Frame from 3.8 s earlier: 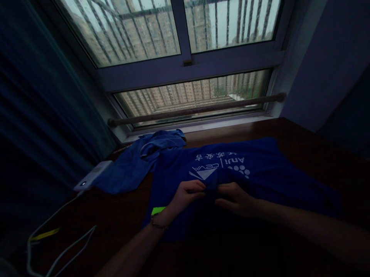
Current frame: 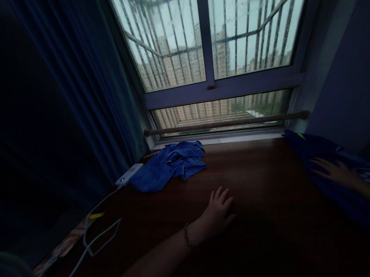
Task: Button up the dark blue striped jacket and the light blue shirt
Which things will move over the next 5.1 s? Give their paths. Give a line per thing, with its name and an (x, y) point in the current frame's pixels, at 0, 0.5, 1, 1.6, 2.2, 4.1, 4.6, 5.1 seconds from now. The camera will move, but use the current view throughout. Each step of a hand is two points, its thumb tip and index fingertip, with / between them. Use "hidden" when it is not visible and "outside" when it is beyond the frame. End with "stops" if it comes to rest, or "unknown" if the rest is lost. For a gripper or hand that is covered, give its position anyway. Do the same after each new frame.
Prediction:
light blue shirt with neon stripe: (169, 164) (169, 164) (169, 164) (176, 170) (207, 197) (229, 215) (231, 210) (233, 205)
left hand: (234, 220)/(235, 200) (233, 214)/(236, 199) (216, 193)/(217, 181) (208, 191)/(215, 187) (218, 197)/(210, 180) (220, 216)/(210, 191) (225, 211)/(224, 191) (231, 214)/(224, 193)

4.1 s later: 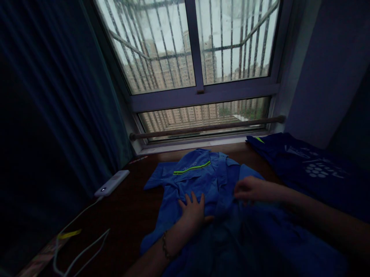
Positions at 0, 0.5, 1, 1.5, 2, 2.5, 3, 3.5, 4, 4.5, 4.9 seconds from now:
light blue shirt with neon stripe: (223, 214) (224, 210) (226, 204) (229, 206) (233, 209) (230, 207) (231, 204) (230, 202) (228, 205) stops
left hand: (213, 218)/(203, 194) (218, 212)/(216, 192) (224, 213)/(217, 194) unknown
right hand: (237, 198)/(237, 199) (228, 151)/(228, 156) (231, 140)/(234, 136) (251, 192)/(248, 197) (295, 269)/(299, 269) (226, 162)/(223, 158) (221, 168)/(222, 163) (223, 167)/(221, 165) (220, 163)/(218, 167) (221, 164)/(218, 163) (220, 164)/(217, 164)

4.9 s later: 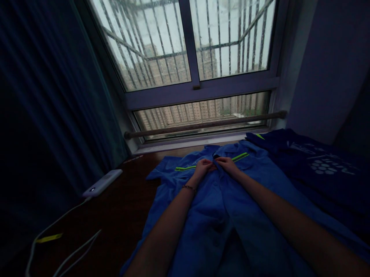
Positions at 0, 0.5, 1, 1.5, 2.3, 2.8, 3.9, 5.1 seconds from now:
left hand: (214, 164)/(212, 163) (213, 161)/(211, 165) (211, 163)/(209, 161) (211, 165)/(206, 159) (215, 168)/(212, 159) (207, 163)/(208, 155) (213, 179)/(211, 177) (214, 176)/(210, 176)
right hand: (217, 162)/(214, 162) (215, 166)/(215, 164) (213, 169)/(214, 162) (213, 168)/(212, 161) (216, 161)/(217, 164) (214, 165)/(216, 167) (217, 170)/(214, 174) (217, 179)/(215, 178)

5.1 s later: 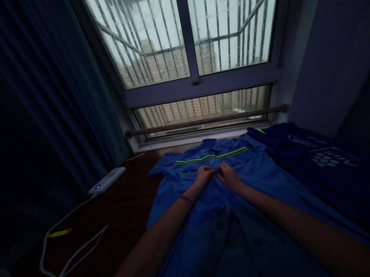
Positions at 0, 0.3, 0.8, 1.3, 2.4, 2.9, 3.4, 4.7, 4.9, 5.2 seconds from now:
light blue shirt with neon stripe: (224, 202) (225, 202) (224, 201) (224, 201) (228, 196) (225, 195) stops
left hand: (216, 170)/(212, 171) (214, 171)/(210, 167) (214, 173)/(210, 166) (214, 173)/(210, 166) (213, 173)/(215, 163) (217, 184)/(217, 181) (222, 180)/(218, 180) (220, 179)/(212, 176) stops
right hand: (219, 174)/(217, 172) (219, 173)/(217, 171) (217, 171)/(217, 170) (221, 171)/(214, 168) (222, 186)/(225, 181) (222, 187)/(225, 184) (226, 178)/(221, 178) (222, 185)/(218, 187) (223, 182)/(218, 184) (225, 175)/(219, 175)

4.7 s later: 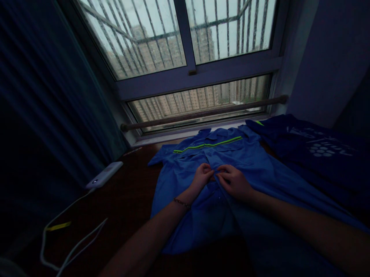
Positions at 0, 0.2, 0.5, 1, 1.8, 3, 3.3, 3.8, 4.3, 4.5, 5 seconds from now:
left hand: (218, 170)/(210, 168) (217, 170)/(209, 166) (218, 171)/(209, 167) (218, 170)/(210, 167) (208, 164)/(207, 159) (222, 196)/(221, 191) (223, 197)/(220, 193) (219, 197)/(219, 190) (218, 187)/(217, 188) (218, 186)/(214, 183) (217, 187)/(212, 182)
right hand: (220, 177)/(216, 179) (220, 174)/(216, 176) (223, 167)/(217, 167) (221, 172)/(216, 168) (228, 191)/(233, 193) (230, 183)/(232, 187) (227, 185)/(227, 189) (223, 191)/(218, 192) (225, 190)/(219, 190) (224, 193)/(219, 190) (225, 197)/(218, 188)

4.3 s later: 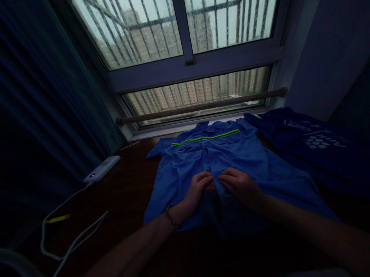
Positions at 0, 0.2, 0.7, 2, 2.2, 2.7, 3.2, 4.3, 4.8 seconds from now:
light blue shirt with neon stripe: (219, 173) (218, 173) (218, 173) (218, 173) (218, 173) (218, 172) (219, 172) (216, 166) (216, 166)
left hand: (215, 178)/(214, 179) (216, 177)/(212, 175) (214, 178)/(210, 174) (211, 181)/(210, 172) (212, 179)/(210, 171) (217, 180)/(212, 172) (217, 180)/(211, 173) (206, 169)/(203, 165) (224, 203)/(221, 196)
right hand: (222, 181)/(217, 181) (221, 184)/(217, 181) (222, 187)/(215, 179) (219, 188)/(217, 177) (218, 187)/(218, 177) (221, 187)/(213, 172) (220, 186)/(213, 172) (225, 204)/(224, 202) (224, 170)/(224, 178)

